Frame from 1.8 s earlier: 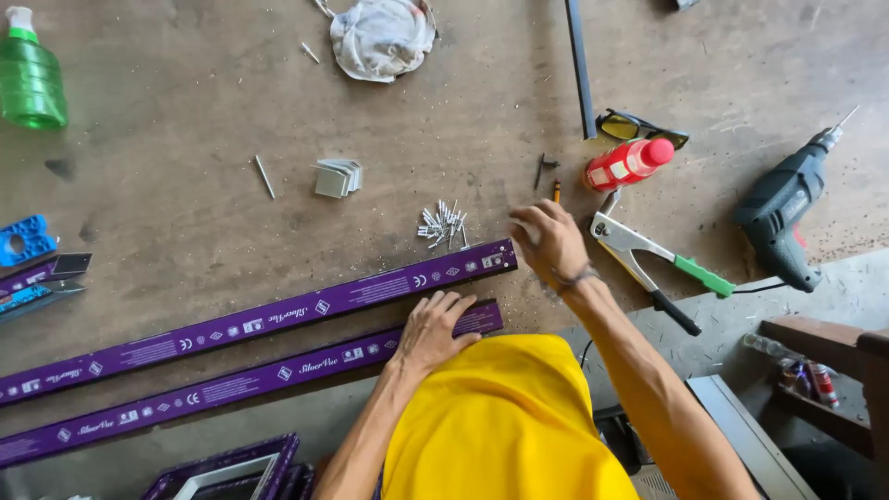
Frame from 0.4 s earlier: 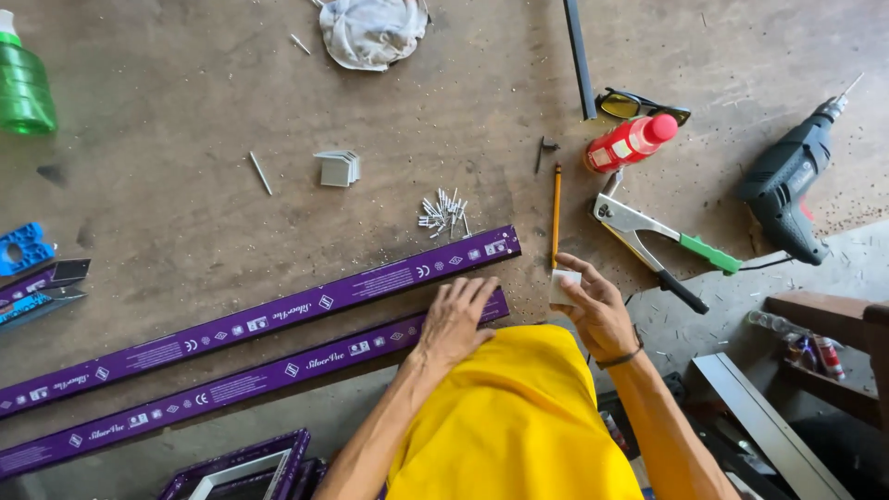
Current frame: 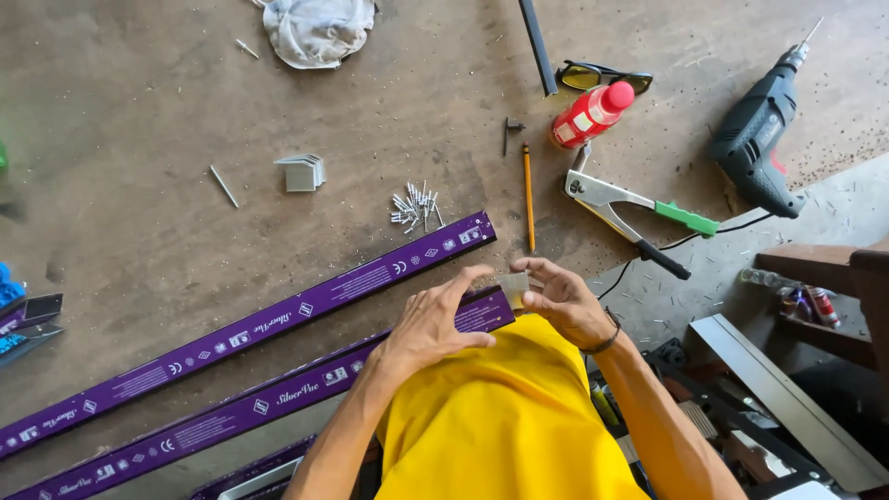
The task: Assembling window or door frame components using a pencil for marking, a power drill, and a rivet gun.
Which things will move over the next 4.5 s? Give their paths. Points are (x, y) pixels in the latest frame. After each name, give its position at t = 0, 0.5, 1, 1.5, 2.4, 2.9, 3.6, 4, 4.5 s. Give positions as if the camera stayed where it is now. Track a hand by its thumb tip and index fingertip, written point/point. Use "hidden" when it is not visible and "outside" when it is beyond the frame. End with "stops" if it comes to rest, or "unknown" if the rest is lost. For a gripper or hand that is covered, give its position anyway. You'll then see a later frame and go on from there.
purple frame profile: (257, 407) (278, 406) (299, 401) (311, 406) stops
small metal angle bracket: (514, 287) (519, 298) (513, 310) (530, 311) (528, 314) (532, 317) (530, 318) (529, 317) (536, 321)
left hand: (503, 341)/(492, 270) (491, 339)/(515, 282) (511, 341)/(536, 295) (516, 346)/(540, 297) (511, 345)/(536, 301) (515, 348)/(538, 309) (512, 349)/(536, 307) (519, 349)/(545, 304) (521, 350)/(549, 313)
right hand: (521, 296)/(513, 260) (523, 312)/(489, 257) (518, 318)/(490, 288) (532, 328)/(496, 291) (530, 333)/(494, 292) stops

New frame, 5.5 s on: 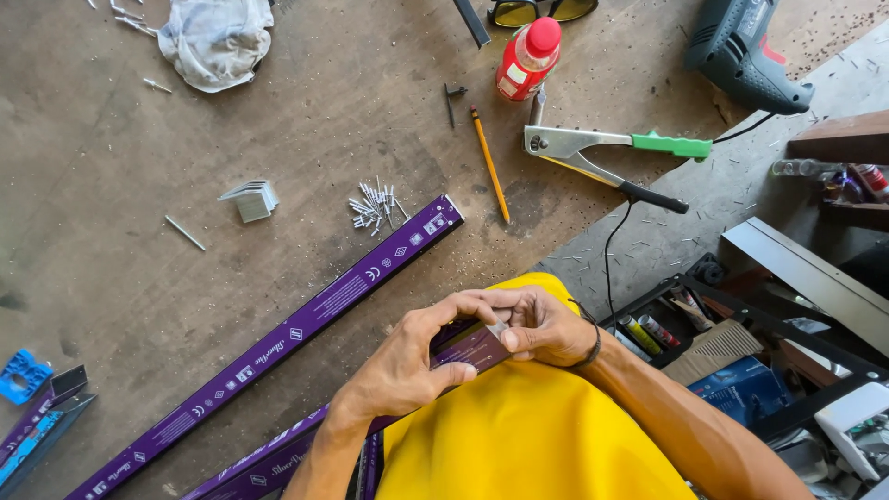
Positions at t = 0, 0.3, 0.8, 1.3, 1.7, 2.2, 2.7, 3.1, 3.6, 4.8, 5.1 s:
purple frame profile: (296, 456) (296, 456) (299, 454) (300, 455) (301, 459) (280, 463) (252, 438) stops
small metal angle bracket: (496, 329) (496, 329) (498, 330) (498, 332) (502, 357) (488, 329) (469, 279) (461, 265) stops
orange pencil: (489, 165) (489, 165) (489, 165) (489, 165) (489, 165) (489, 165) (484, 157) (553, 315) (507, 320) (516, 342) (514, 346)
left hand: (466, 373)/(491, 327) (468, 375)/(492, 326) (470, 373)/(491, 332) (469, 375)/(490, 325) (470, 404)/(497, 349) (456, 377)/(486, 337) (452, 315)/(469, 262) (450, 310)/(467, 257) (449, 304)/(464, 255) (445, 306)/(465, 268) (447, 307)/(467, 270)
right hand: (506, 342)/(454, 304) (506, 342)/(455, 304) (507, 340)/(454, 303) (512, 348)/(454, 308) (515, 373)/(460, 328) (508, 297)/(477, 267) (499, 211)/(511, 206) (499, 305)/(491, 294) (472, 303)/(458, 299) (479, 324)/(464, 310) (475, 326)/(464, 315)

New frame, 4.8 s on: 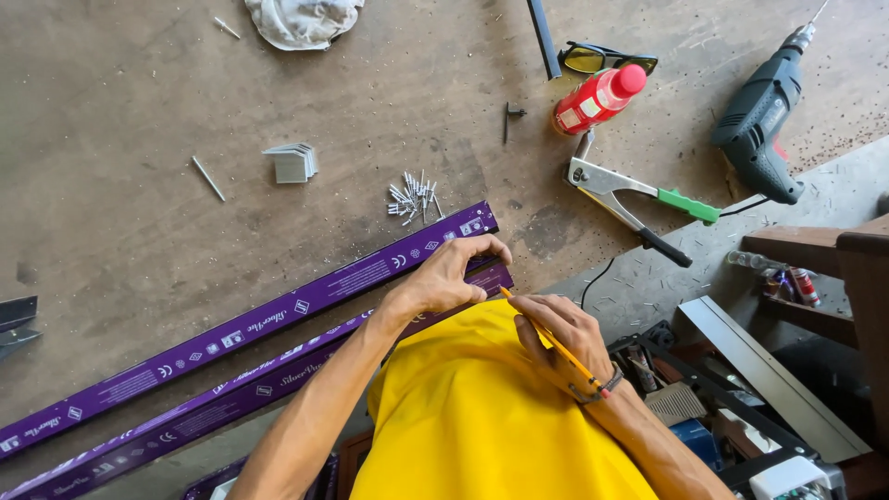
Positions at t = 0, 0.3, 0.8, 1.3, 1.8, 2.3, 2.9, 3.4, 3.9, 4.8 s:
purple frame profile: (258, 387) (258, 389) (257, 388) (256, 392) (252, 391) (265, 365) (317, 341) stops
small metal angle bracket: (504, 268) (505, 269) (506, 268) (507, 272) (526, 259) (554, 275) (492, 314) (513, 304) (519, 294) (513, 292)
orange pencil: (554, 342) (549, 346) (552, 337) (579, 279) (556, 251) (591, 269) (556, 307) (547, 172) stops
dark teal power drill: (757, 122) (757, 122) (757, 122) (757, 122) (757, 122) (757, 122) (757, 122) (757, 122) (772, 104) (612, 356)
left hand: (482, 299)/(511, 266) (483, 300)/(511, 268) (483, 300)/(510, 269) (483, 307)/(510, 273) (499, 318)/(509, 228) (509, 282)/(505, 250) (505, 340)/(477, 294) (516, 320)/(510, 296) (532, 307)/(526, 313) (524, 297)/(529, 299)
right hand: (520, 319)/(510, 303) (516, 321)/(507, 308) (517, 314)/(509, 301) (561, 269)/(540, 267) (543, 253)/(532, 261) (575, 277)/(566, 275) (512, 315)/(498, 303) (613, 191)/(634, 147) (712, 145)/(797, 76) (628, 408)/(618, 325)

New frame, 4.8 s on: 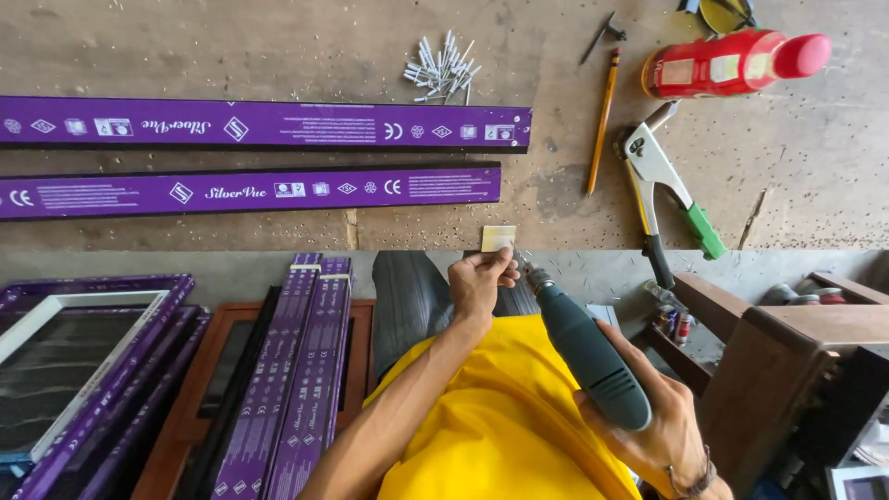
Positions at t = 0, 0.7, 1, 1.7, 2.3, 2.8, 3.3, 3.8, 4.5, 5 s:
dark teal power drill: (590, 354) (574, 353) (573, 353) (568, 331) (561, 320) (558, 322) (556, 324) (558, 336) (558, 336) (582, 342)
right hand: (576, 407)/(607, 324) (560, 405)/(589, 319) (563, 403)/(585, 320) (558, 377)/(570, 288) (556, 364)/(562, 276) (556, 364)/(560, 273) (559, 370)/(558, 277) (572, 393)/(552, 290) (573, 390)/(552, 289) (595, 411)/(583, 296)

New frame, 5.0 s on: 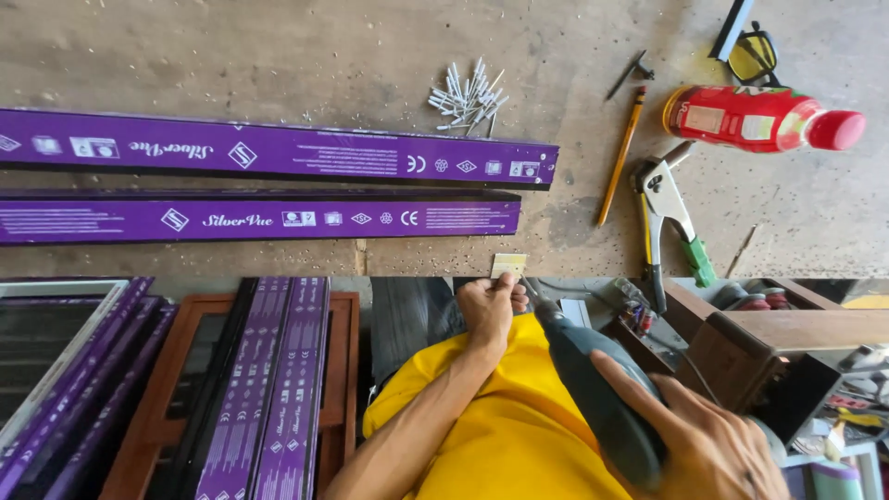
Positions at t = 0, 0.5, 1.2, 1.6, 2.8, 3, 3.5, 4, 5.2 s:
dark teal power drill: (600, 389) (655, 419) (582, 397) (575, 394) (554, 379) (550, 390) (550, 387) (569, 382) (554, 377)
right hand: (613, 457)/(602, 344) (633, 459)/(650, 369) (576, 438)/(590, 355) (573, 434)/(585, 355) (569, 427)/(562, 332) (557, 436)/(561, 342) (555, 433)/(563, 339) (569, 429)/(582, 348) (563, 426)/(567, 334)

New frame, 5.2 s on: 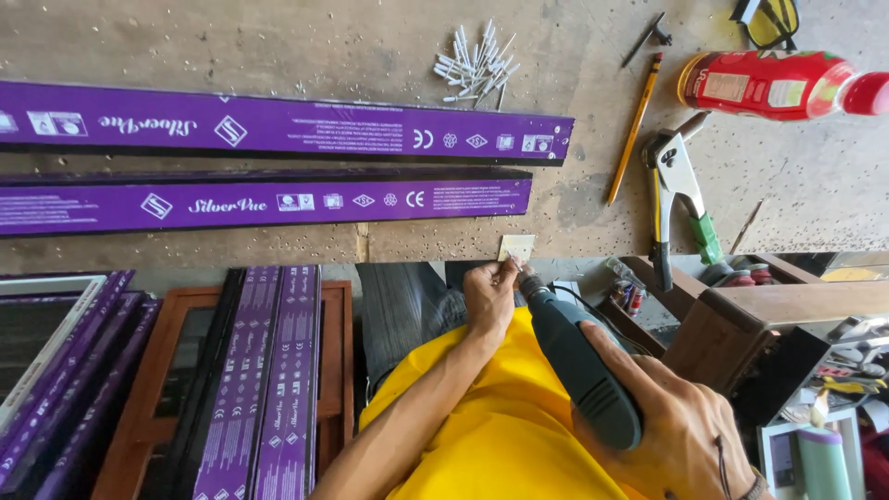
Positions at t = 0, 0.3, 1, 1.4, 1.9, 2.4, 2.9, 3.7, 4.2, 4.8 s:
purple frame profile: (239, 203) (239, 203) (239, 203) (239, 203) (239, 203) (239, 203) (239, 203) (239, 203) (136, 294) (274, 412)
small metal angle bracket: (517, 249) (516, 250) (518, 247) (518, 249) (518, 248) (520, 246) (525, 257) (655, 246) (594, 241) (617, 283)
dark teal power drill: (583, 365) (579, 366) (560, 381) (559, 383) (565, 367) (749, 404) (888, 208) (875, 188) stops
left hand: (517, 262)/(521, 262) (519, 260)/(522, 263) (518, 255)/(530, 263) (519, 256)/(531, 265) (518, 254)/(530, 267) (526, 255)/(531, 260) (528, 272)/(529, 270) (657, 283)/(654, 284) (499, 257)/(525, 207) (600, 340)/(651, 278)
right hand: (587, 415)/(590, 320) (586, 410)/(584, 316) (541, 449)/(564, 334) (523, 457)/(555, 336) (565, 424)/(567, 316) (718, 459)/(776, 360) (792, 237)/(887, 208) (672, 271)/(658, 227) (622, 244)/(609, 221) (625, 304)/(594, 222)

